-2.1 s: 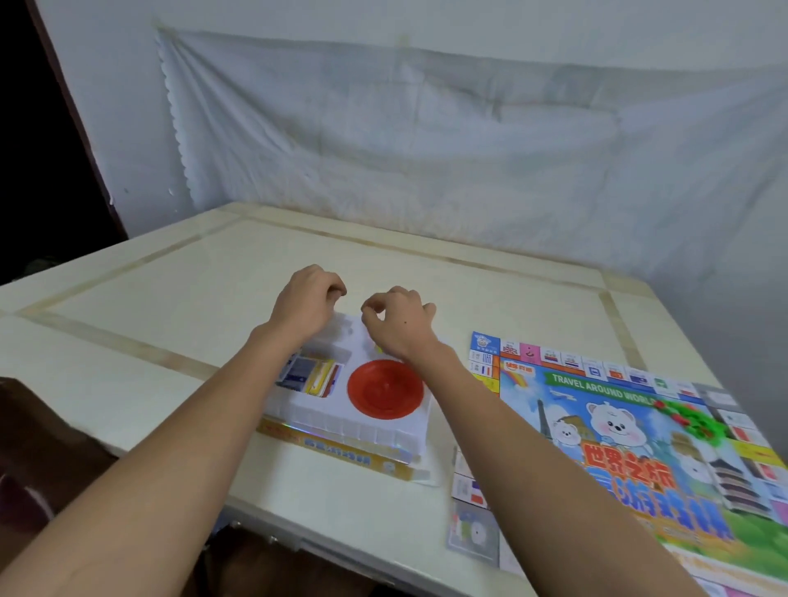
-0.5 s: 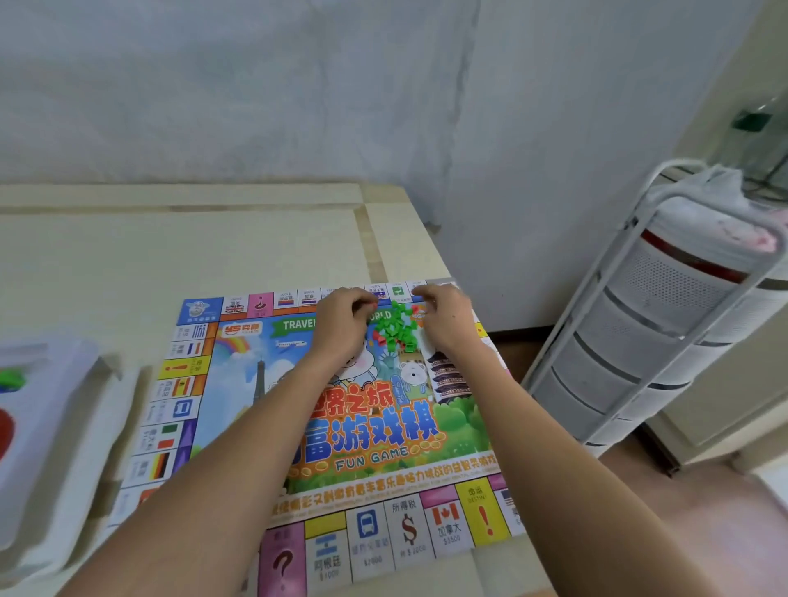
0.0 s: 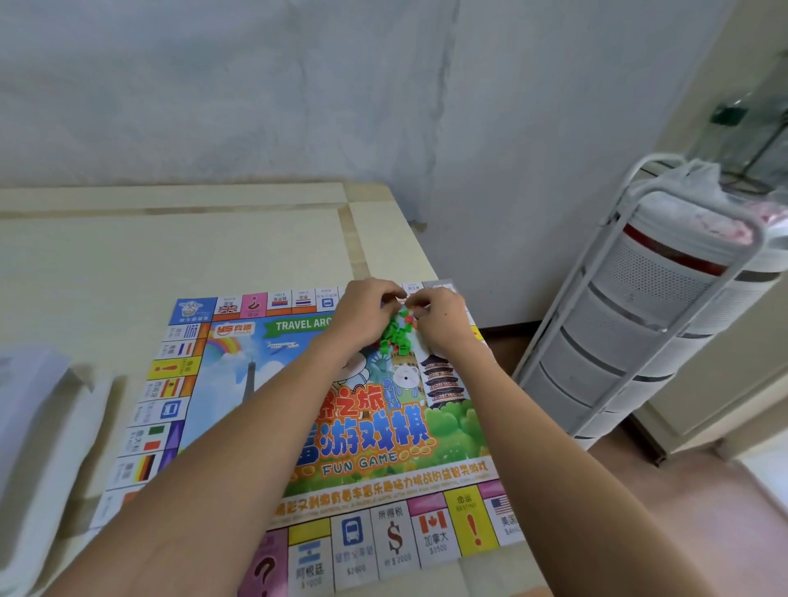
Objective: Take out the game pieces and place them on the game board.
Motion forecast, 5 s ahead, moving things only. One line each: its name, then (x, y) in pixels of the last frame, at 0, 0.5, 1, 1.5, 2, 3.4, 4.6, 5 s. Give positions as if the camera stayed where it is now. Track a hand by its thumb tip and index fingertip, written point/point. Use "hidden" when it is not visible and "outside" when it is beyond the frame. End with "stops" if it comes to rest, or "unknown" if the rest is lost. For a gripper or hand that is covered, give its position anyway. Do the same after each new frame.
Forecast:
left hand: (396, 302)/(404, 295) (370, 354)/(364, 333) (366, 334)/(365, 333) (409, 303)/(416, 298) (374, 340)/(384, 336) (380, 343)/(382, 323) (394, 335)/(388, 328) (421, 308)/(413, 301)
right hand: (424, 309)/(409, 304) (421, 314)/(407, 307) (426, 316)/(410, 304) (432, 323)/(417, 301) (425, 328)/(404, 333) (390, 342)/(392, 344) (442, 314)/(429, 307) (436, 323)/(426, 302)

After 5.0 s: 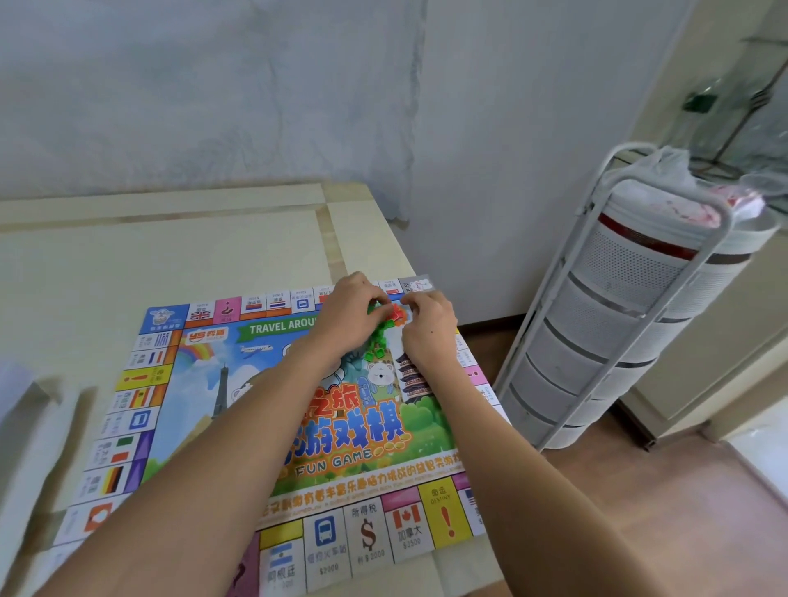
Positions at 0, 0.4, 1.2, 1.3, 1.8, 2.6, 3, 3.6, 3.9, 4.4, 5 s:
pile of small green game houses: (377, 341) (377, 339) (378, 338) (378, 338) (377, 336) (371, 330) (369, 331) (368, 332) (366, 333) (365, 328) (363, 327)
left hand: (397, 304)/(390, 298) (367, 304)/(377, 311) (371, 315)/(373, 322) (375, 314)/(377, 319) (361, 302)/(377, 297) (332, 314)/(349, 302) (333, 321)/(345, 306) (338, 342)/(348, 311) (341, 331)/(348, 309) (336, 324)/(347, 313) (345, 340)/(347, 309)
right hand: (414, 319)/(403, 299) (417, 323)/(408, 299) (415, 319)/(407, 304) (415, 319)/(407, 305) (417, 320)/(409, 300) (414, 309)/(402, 303) (404, 329)/(393, 318) (396, 326)/(391, 324) (393, 317)/(390, 315) (362, 346)/(383, 322) (405, 335)/(415, 313)

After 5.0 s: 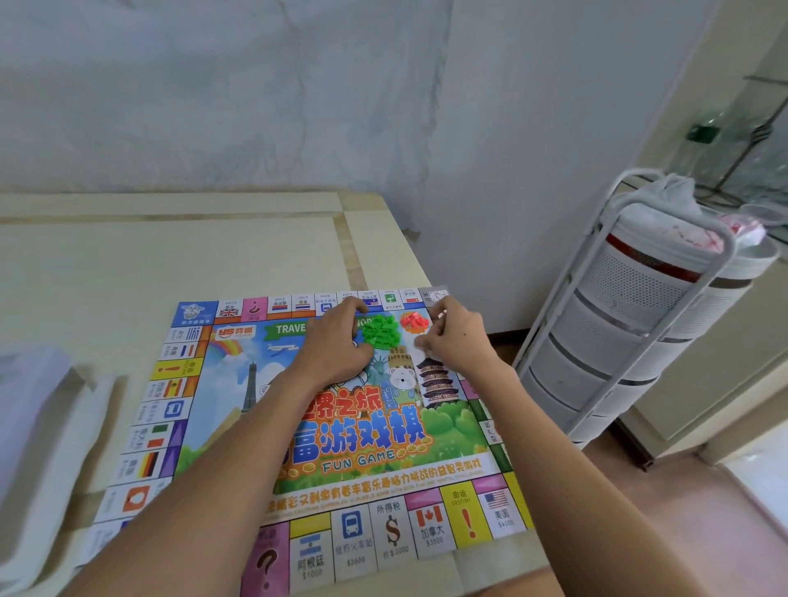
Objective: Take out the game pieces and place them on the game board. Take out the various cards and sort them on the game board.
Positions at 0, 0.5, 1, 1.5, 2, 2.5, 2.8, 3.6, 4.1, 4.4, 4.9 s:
left hand: (364, 343)/(367, 313) (358, 340)/(366, 314) (359, 340)/(366, 313) (370, 342)/(369, 313) (372, 343)/(369, 313) (362, 328)/(368, 299) (322, 339)/(317, 308) (257, 370)/(251, 339) outside outside outside
right hand: (422, 341)/(432, 320) (415, 327)/(408, 301) (406, 320)/(400, 318) (395, 353)/(394, 298) (398, 344)/(400, 299) (434, 320)/(431, 295) (426, 334)/(412, 318) (360, 355)/(349, 343) outside outside outside

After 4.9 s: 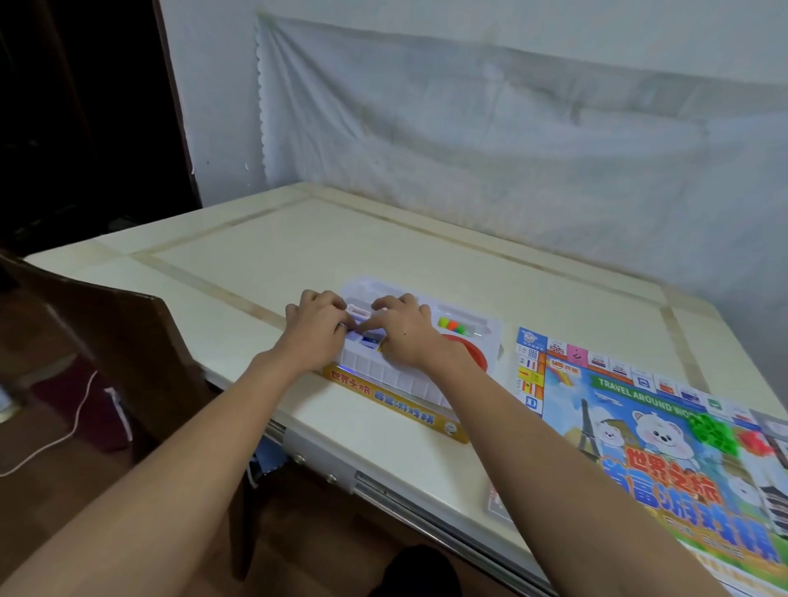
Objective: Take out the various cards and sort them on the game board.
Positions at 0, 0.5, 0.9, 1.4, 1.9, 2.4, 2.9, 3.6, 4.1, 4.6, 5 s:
mixed deck of yellow and purple cards: (368, 337) (370, 335) (366, 334) (372, 336) (377, 339) (386, 344) (383, 346) (386, 345) (384, 347) (384, 338) (438, 296)
left hand: (336, 320)/(354, 324) (335, 317)/(352, 321) (330, 316)/(340, 319) (332, 318)/(345, 315) (335, 320)/(354, 322) (332, 321)/(352, 319) (332, 320)/(352, 317) (334, 320)/(351, 323) (335, 318)/(349, 318) (332, 319)/(349, 314) (407, 291)/(415, 268)
right hand: (387, 334)/(355, 323) (395, 332)/(370, 326) (386, 334)/(354, 315) (396, 335)/(359, 315) (389, 336)/(362, 331) (400, 340)/(373, 335) (396, 337)/(367, 332) (400, 343)/(374, 334) (396, 344)/(368, 344) (402, 342)/(385, 333) (448, 309)/(447, 291)

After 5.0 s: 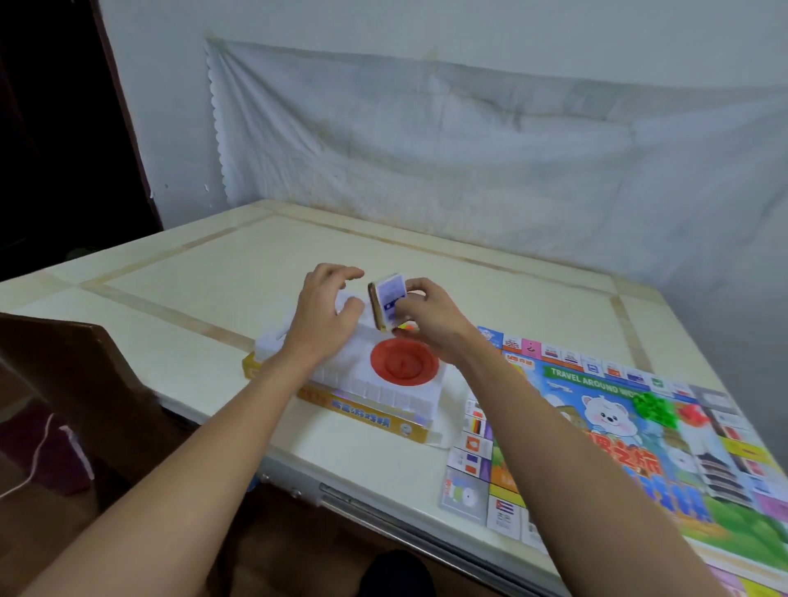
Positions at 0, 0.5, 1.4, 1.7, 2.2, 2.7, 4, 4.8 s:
mixed deck of yellow and purple cards: (388, 302) (530, 344) (544, 398) (539, 397) (541, 403) (540, 378) (491, 358) (554, 401)
small stack of purple cards: hidden hidden (576, 389) (594, 390) (591, 399) (573, 402) (523, 362) (527, 362)
left hand: (355, 299)/(364, 277) (530, 327)/(548, 331) (561, 397)/(564, 385) (562, 408)/(556, 383) (562, 408)/(557, 378) (566, 370)/(571, 371) (501, 346)/(502, 339) (566, 396)/(561, 368)
right hand: (398, 314)/(397, 296) (538, 360)/(544, 348) (560, 398)/(580, 387) (579, 398)/(579, 390) (580, 401)/(579, 393) (573, 405)/(565, 403) (542, 364)/(545, 362) (578, 396)/(596, 400)

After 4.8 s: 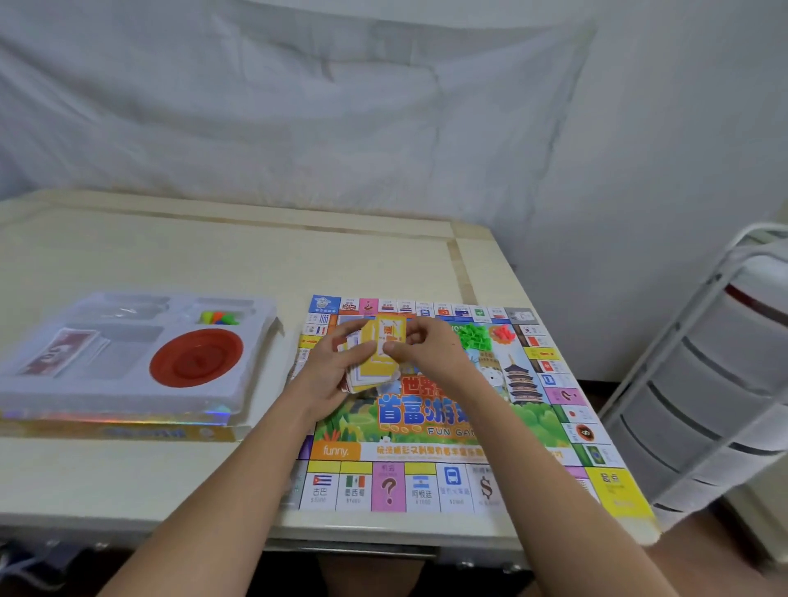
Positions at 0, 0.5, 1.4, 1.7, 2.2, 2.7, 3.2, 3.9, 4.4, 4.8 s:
mixed deck of yellow and purple cards: (366, 357) (361, 374) (354, 373) (353, 372) (334, 323) (331, 330) (356, 346) (349, 366) (339, 365) (338, 355)
small stack of yellow cards: (389, 338) (393, 353) (386, 362) (386, 365) (383, 322) stops
small stack of purple cards: hidden hidden hidden hidden hidden hidden hidden (386, 351) (392, 349) (376, 368)
left hand: (375, 349)/(372, 322) (385, 365)/(376, 337) (372, 341)/(376, 341) (372, 341)/(373, 342) (328, 291)/(331, 290) (324, 295)/(330, 305) (361, 334)/(377, 329) (376, 367)/(360, 339) (353, 345)/(359, 330) (367, 342)/(367, 342)
right hand: (385, 346)/(400, 346) (392, 356)/(397, 351) (403, 361)/(397, 376) (404, 359)/(397, 367) (403, 328)/(403, 330) (364, 307)/(360, 297) (349, 361)/(365, 348) (383, 353)/(381, 348) (395, 347)/(390, 337) (391, 366)/(382, 370)

